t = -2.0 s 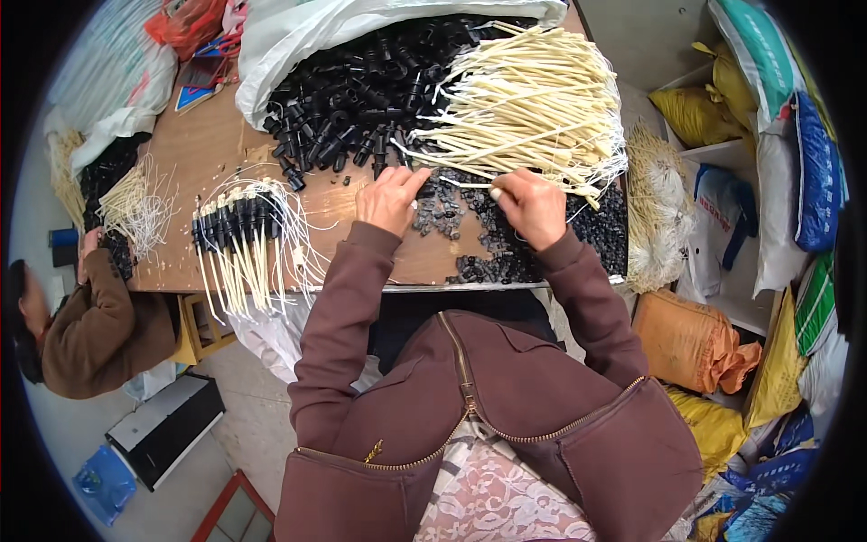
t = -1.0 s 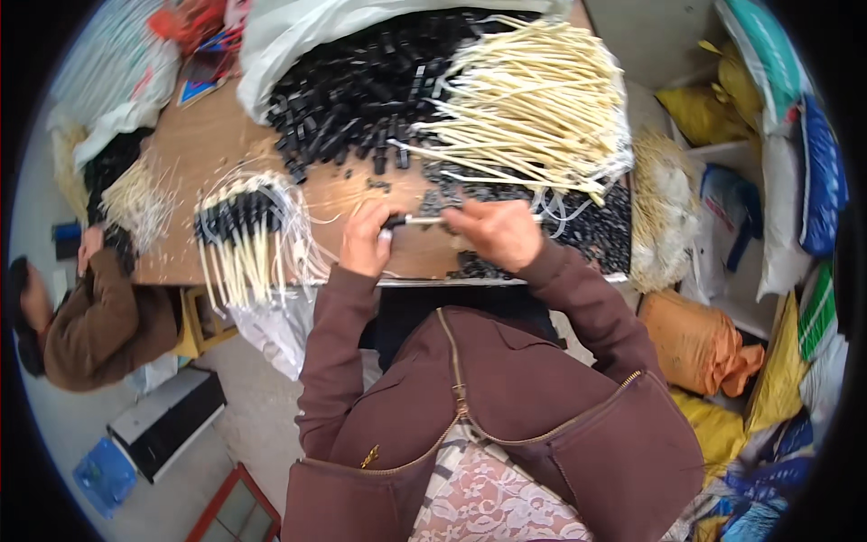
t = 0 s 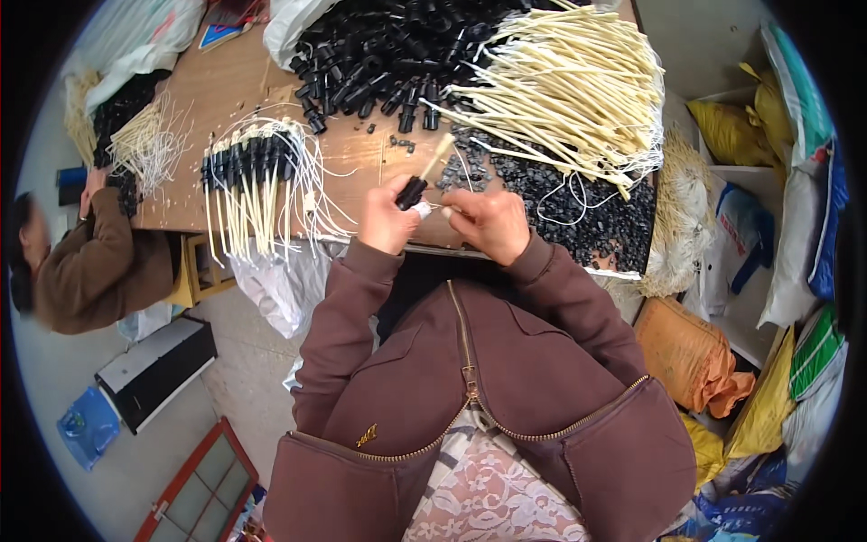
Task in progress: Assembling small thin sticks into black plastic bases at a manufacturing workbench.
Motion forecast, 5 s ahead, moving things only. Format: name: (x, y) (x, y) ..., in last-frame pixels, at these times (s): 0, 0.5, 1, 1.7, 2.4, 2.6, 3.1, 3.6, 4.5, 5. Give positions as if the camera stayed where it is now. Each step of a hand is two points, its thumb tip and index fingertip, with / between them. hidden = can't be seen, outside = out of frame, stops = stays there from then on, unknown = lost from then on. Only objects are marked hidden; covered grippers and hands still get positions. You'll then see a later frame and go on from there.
black plastic base: (410, 192) (425, 191) (430, 203) (429, 229) (461, 174) (458, 166) hidden hidden (465, 213) (281, 175)
thin cream stick with string: (425, 172) (439, 184) (430, 207) (423, 228) (436, 188) (431, 182) hidden hidden (458, 216) (276, 184)
left hand: (424, 206)/(427, 184) (407, 202)/(426, 182) (423, 213)/(437, 176) (426, 224)/(429, 223) (378, 128)/(377, 126) (369, 137)/(366, 132) (435, 172)/(428, 150) (430, 196)/(430, 183) (454, 216)/(457, 192) (280, 185)/(273, 172)
right hand: (449, 213)/(445, 202) (444, 198)/(446, 193) (453, 200)/(447, 194) (444, 225)/(431, 214) (466, 162)/(463, 165) (466, 151)/(462, 153) (443, 157)/(442, 161) (445, 199)/(435, 192) (473, 204)/(472, 195) (466, 149)/(459, 144)

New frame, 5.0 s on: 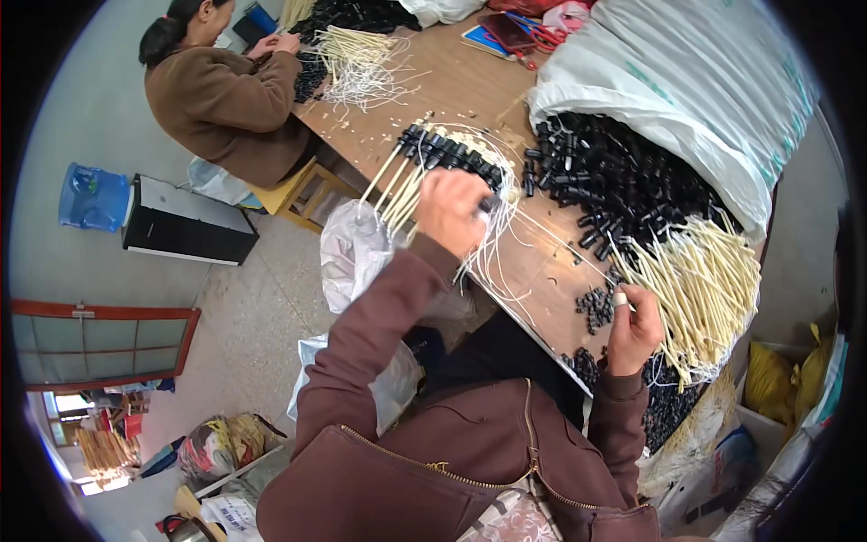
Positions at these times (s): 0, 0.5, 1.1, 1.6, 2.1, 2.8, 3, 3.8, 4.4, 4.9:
black plastic base: (486, 205) (416, 138) hidden hidden hidden hidden hidden hidden hidden hidden
thin cream stick with string: (482, 209) (406, 160) hidden hidden hidden hidden hidden hidden hidden hidden
black plastic base: hidden hidden (582, 249) (567, 251) (573, 303) (577, 291) (565, 294) (564, 317) (564, 332) (582, 322)
thin cream stick with string: hidden hidden (642, 329) (621, 298) (585, 322) (596, 283) (585, 290) (565, 315) (565, 326) (557, 317)
left hand: (478, 211)/(483, 197) (417, 148)/(414, 122) (566, 237)/(588, 237) (565, 259)/(573, 248) (561, 292)/(587, 294) (581, 306)/(590, 301) (566, 312)/(576, 298) (564, 316)/(589, 304) (556, 327)/(571, 332) (556, 247)/(569, 238)
right hand: (622, 296)/(623, 291) (517, 335)/(522, 326) (663, 355)/(664, 353) (626, 346)/(632, 327) (595, 354)/(599, 328) (584, 334)/(587, 325) (585, 334)/(591, 325) (581, 333)/(585, 324) (572, 341)/(571, 324) (599, 323)/(593, 320)

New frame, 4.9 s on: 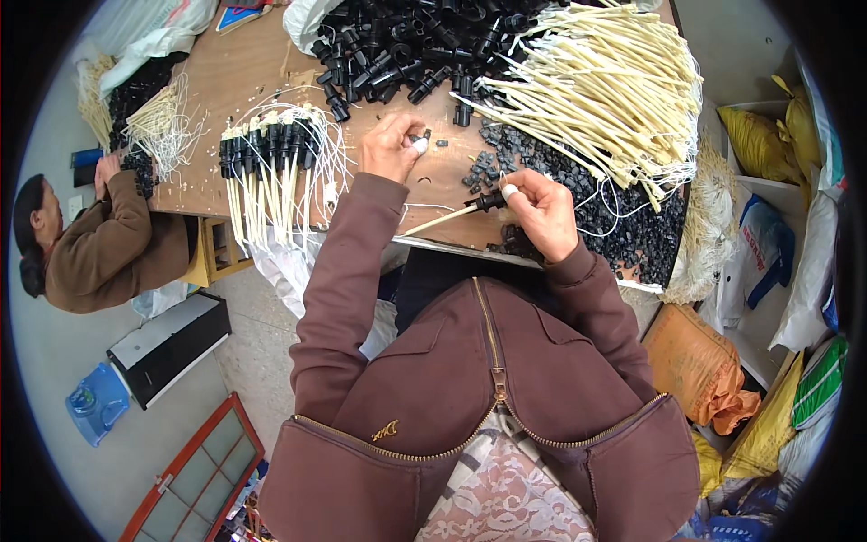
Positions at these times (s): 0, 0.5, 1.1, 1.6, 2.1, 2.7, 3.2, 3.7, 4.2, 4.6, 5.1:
black plastic base: (489, 201) (481, 204) (471, 207) (465, 208) (466, 208) (251, 153) hidden hidden hidden hidden hidden
thin cream stick with string: (458, 213) (433, 212) (463, 215) (479, 201) (454, 214) (255, 179) hidden hidden hidden hidden hidden
black plastic base: (463, 104) (463, 104) (463, 104) (463, 104) (463, 104) hidden hidden (450, 132) (447, 162) (451, 160) (459, 188)
thin cream stick with string: hidden hidden hidden hidden hidden hidden (507, 141) (521, 147) (510, 182) (513, 169) (511, 195)
left hand: (418, 142)/(422, 126) (506, 226)/(522, 211) (469, 206)/(471, 198) (468, 222)/(480, 194) (446, 222)/(463, 189) (254, 158)/(235, 139) (450, 120)/(471, 110) (448, 143)/(455, 113) (440, 166)/(462, 146) (437, 167)/(452, 138) (455, 191)/(479, 173)
right hand: (507, 191)/(501, 190) (508, 203)/(493, 202) (484, 212)/(484, 202) (504, 221)/(483, 204) (468, 212)/(469, 199) (444, 245)/(439, 226) (557, 161)/(557, 157) (570, 180)/(562, 166) (555, 208)/(548, 194) (562, 201)/(558, 184) (555, 211)/(546, 200)

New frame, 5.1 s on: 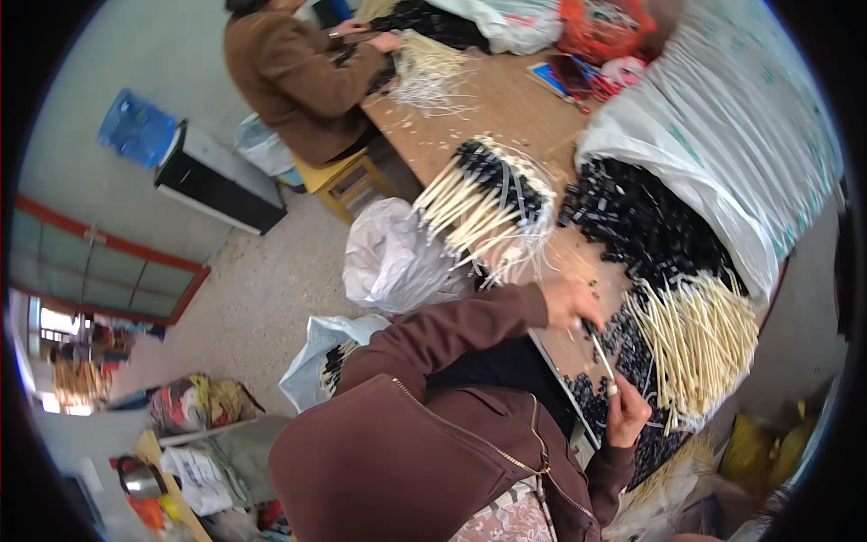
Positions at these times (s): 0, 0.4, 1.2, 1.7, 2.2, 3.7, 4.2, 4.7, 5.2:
black plastic base: (588, 325) (578, 314) (559, 294) (577, 325) (590, 333) (594, 356) (592, 352) (594, 352) (597, 345)
thin cream stick with string: (601, 356) (596, 331) (582, 278) (585, 306) (588, 335) (566, 345) (566, 337) stops
small dark plastic clip: (602, 297) (602, 297) (602, 297) (602, 297) (602, 297) (602, 297) (602, 297) (601, 302) (604, 335)
left hand: (579, 325)/(603, 328) (582, 358)/(596, 353) (568, 312)/(567, 295) (583, 336)/(589, 311) (564, 333)/(588, 327) (580, 296)/(593, 291) (568, 300)/(588, 289) (584, 300)/(594, 298) (592, 338)/(614, 329)
right hand: (616, 387)/(618, 376) (589, 345)/(602, 318) (581, 331)/(588, 325) (586, 352)/(586, 336) (593, 352)/(595, 344) (601, 355)/(595, 357) (597, 350)/(590, 352) (600, 348)/(596, 352) (596, 348)/(595, 343)

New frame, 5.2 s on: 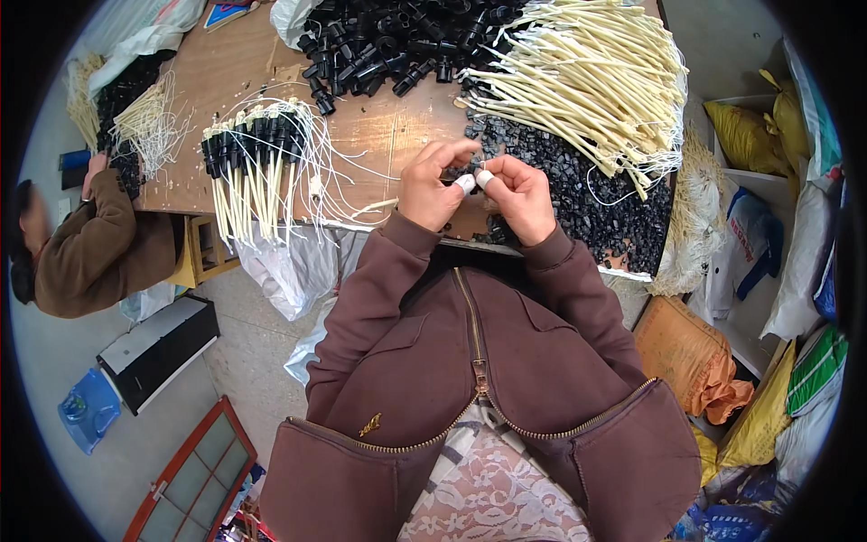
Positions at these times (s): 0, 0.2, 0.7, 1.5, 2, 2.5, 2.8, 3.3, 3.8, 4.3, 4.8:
black plastic base: (467, 186) (467, 188) (458, 183) (227, 141) hidden hidden hidden hidden hidden hidden hidden
thin cream stick with string: (433, 194) (433, 194) (439, 189) (226, 165) hidden hidden hidden hidden hidden hidden hidden
black plastic base: hidden hidden hidden hidden hidden (408, 129) (414, 144) (430, 170) (432, 162) (435, 174) (452, 188)
thin cream stick with string: hidden hidden hidden hidden hidden (488, 131) (461, 174) (483, 187) (444, 143) (450, 159) (433, 191)
left hand: (465, 175)/(476, 147) (459, 179)/(469, 167) (456, 194)/(467, 165) (233, 148)/(218, 138) (390, 106)/(417, 88) (405, 137)/(412, 113) (413, 162)/(416, 139) (419, 168)/(434, 152) (444, 172)/(446, 161) (442, 191)/(448, 170) (432, 197)/(457, 170)
right hand: (478, 180)/(475, 175) (478, 183)/(476, 178) (497, 187)/(488, 168) (442, 219)/(436, 198) (573, 152)/(577, 143) (531, 171)/(524, 150) (523, 201)/(509, 185) (513, 196)/(509, 158) (469, 208)/(469, 196) (470, 203)/(468, 194) (473, 193)/(471, 185)

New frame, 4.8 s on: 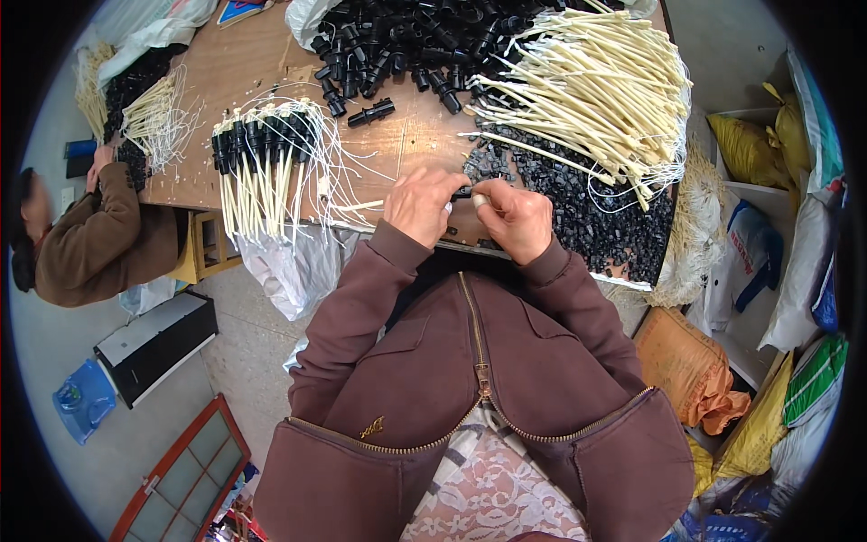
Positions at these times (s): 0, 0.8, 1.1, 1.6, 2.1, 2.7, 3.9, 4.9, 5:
black plastic base: (459, 194) (473, 230) (483, 242) (478, 220) (474, 198) (472, 201) hidden hidden hidden
thin cream stick with string: (440, 196) (442, 239) (453, 250) (439, 225) (455, 202) (458, 207) hidden hidden hidden
black plastic base: (371, 112) (371, 112) (371, 112) (371, 112) (371, 112) (371, 112) (385, 113) (444, 187) (404, 173)
thin cream stick with string: (539, 153) (539, 153) (539, 153) (539, 153) (539, 153) (539, 153) (532, 147) (460, 176) (413, 161)
left hand: (440, 203)/(465, 177) (385, 185)/(389, 167) (433, 221)/(447, 216) (495, 212)/(509, 203) (469, 198)/(475, 185) (466, 212)/(480, 187) (381, 124)/(387, 98) (446, 194)/(450, 172) (413, 178)/(409, 168)
right hand: (480, 199)/(478, 192) (493, 222)/(490, 217) (502, 237)/(500, 234) (494, 197)/(488, 194) (489, 201)/(489, 195) (505, 204)/(495, 184) (569, 164)/(572, 160) (518, 200)/(517, 195) (562, 206)/(556, 206)

